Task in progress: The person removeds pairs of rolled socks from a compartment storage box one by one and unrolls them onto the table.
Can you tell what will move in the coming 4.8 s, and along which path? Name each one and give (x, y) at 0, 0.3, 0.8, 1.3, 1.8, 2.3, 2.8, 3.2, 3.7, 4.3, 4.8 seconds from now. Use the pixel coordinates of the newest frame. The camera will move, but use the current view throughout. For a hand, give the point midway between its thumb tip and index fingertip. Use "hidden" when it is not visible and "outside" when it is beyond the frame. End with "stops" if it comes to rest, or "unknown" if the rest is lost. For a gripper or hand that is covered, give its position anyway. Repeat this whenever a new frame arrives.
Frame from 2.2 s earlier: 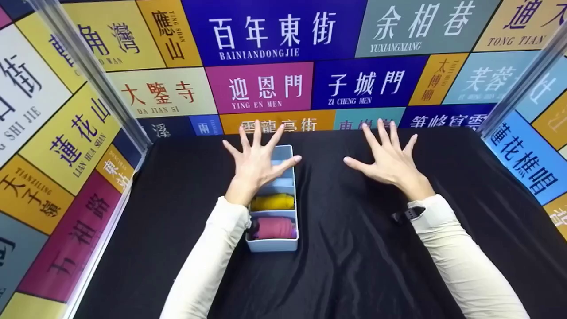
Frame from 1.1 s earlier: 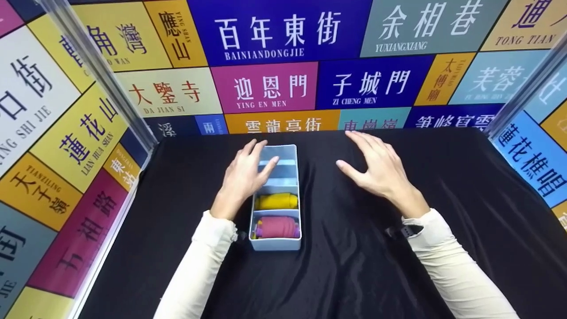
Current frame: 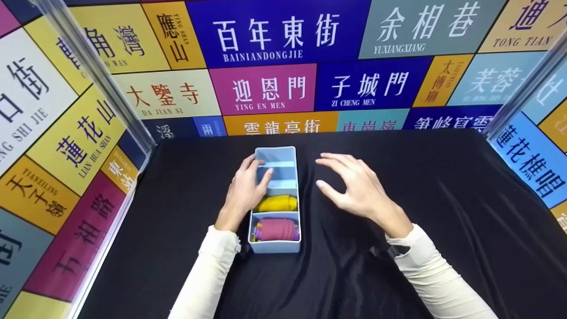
right hand: (323, 168) (315, 176) (300, 194) (292, 213) (288, 225) (283, 225) (286, 230) (288, 230) (287, 220) (293, 213) (286, 228)

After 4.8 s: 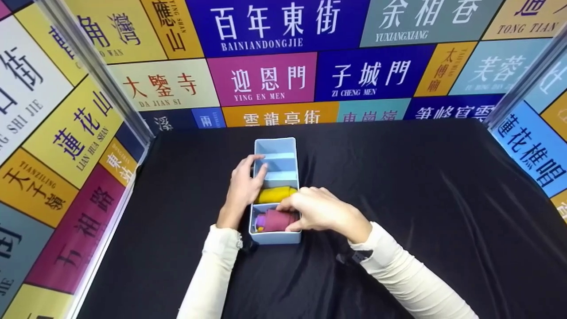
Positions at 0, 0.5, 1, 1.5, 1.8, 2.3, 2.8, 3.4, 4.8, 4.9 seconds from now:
pink and purple sock pair with yellow stripes: (276, 221) (276, 221) (276, 220) (279, 218) (280, 215) (296, 206) (326, 207) (340, 216) (339, 208) (339, 206)
right hand: (287, 219) (289, 221) (290, 218) (294, 211) (296, 205) (316, 197) (343, 200) (355, 207) (347, 204) (347, 201)

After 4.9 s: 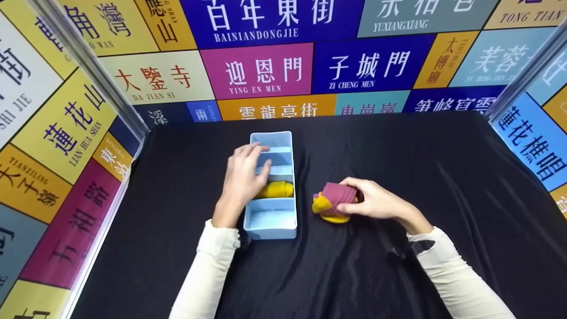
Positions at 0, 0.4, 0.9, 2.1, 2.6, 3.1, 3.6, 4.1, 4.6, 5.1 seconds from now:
left hand: (275, 152) (324, 188) (340, 216) (347, 225) stops
right hand: (343, 195) (347, 185) (343, 194) (341, 189) (343, 185) (341, 183) (340, 176) (340, 168) (340, 163) (338, 161)

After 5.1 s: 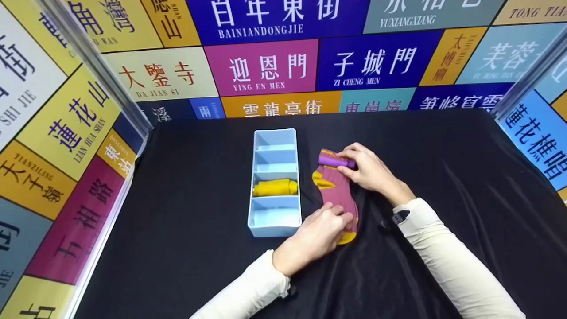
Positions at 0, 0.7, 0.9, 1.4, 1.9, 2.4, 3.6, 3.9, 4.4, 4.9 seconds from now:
pink and purple sock pair with yellow stripes: (337, 191) (334, 185) (335, 184) (334, 184) (334, 182) (334, 183) (344, 184) (345, 185) (345, 185) (344, 178)
left hand: (350, 222) (351, 223) (350, 224) (351, 225) (360, 231) (357, 233) (351, 222) (355, 226) (354, 215) (314, 176)
right hand: (342, 159) (350, 149) (357, 146) (352, 148) (351, 148) (355, 158) (376, 153) (376, 156) (373, 156) (353, 158)

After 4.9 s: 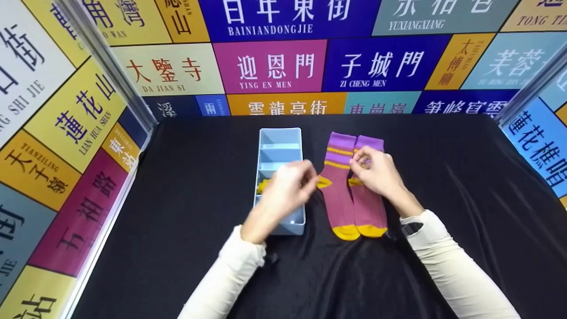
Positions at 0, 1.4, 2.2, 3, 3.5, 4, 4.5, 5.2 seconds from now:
yellow sock pair: (264, 186) (264, 186) (279, 185) (277, 185) (275, 184) (277, 181) stops
left hand: (320, 175) (277, 156) (277, 156) (273, 152) stops
right hand: (358, 159) (292, 182) (286, 184) (292, 185) (291, 186) (292, 184) (294, 178) (294, 175)

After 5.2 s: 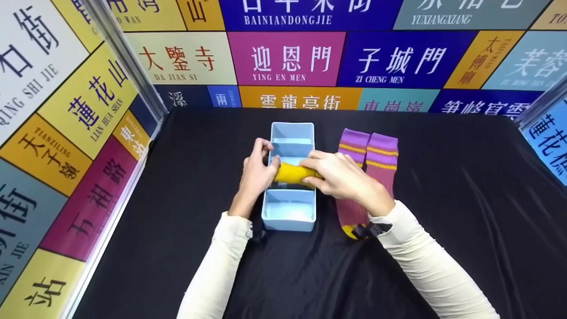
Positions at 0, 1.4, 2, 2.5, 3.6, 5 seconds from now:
yellow sock pair: (297, 174) (371, 171) (406, 185) (414, 187) (416, 186) (422, 195)
left hand: (281, 149) (281, 150) (282, 150) (281, 148) (420, 206) (423, 221)
right hand: (306, 171) (382, 167) (415, 178) (423, 179) (418, 179) (427, 176)

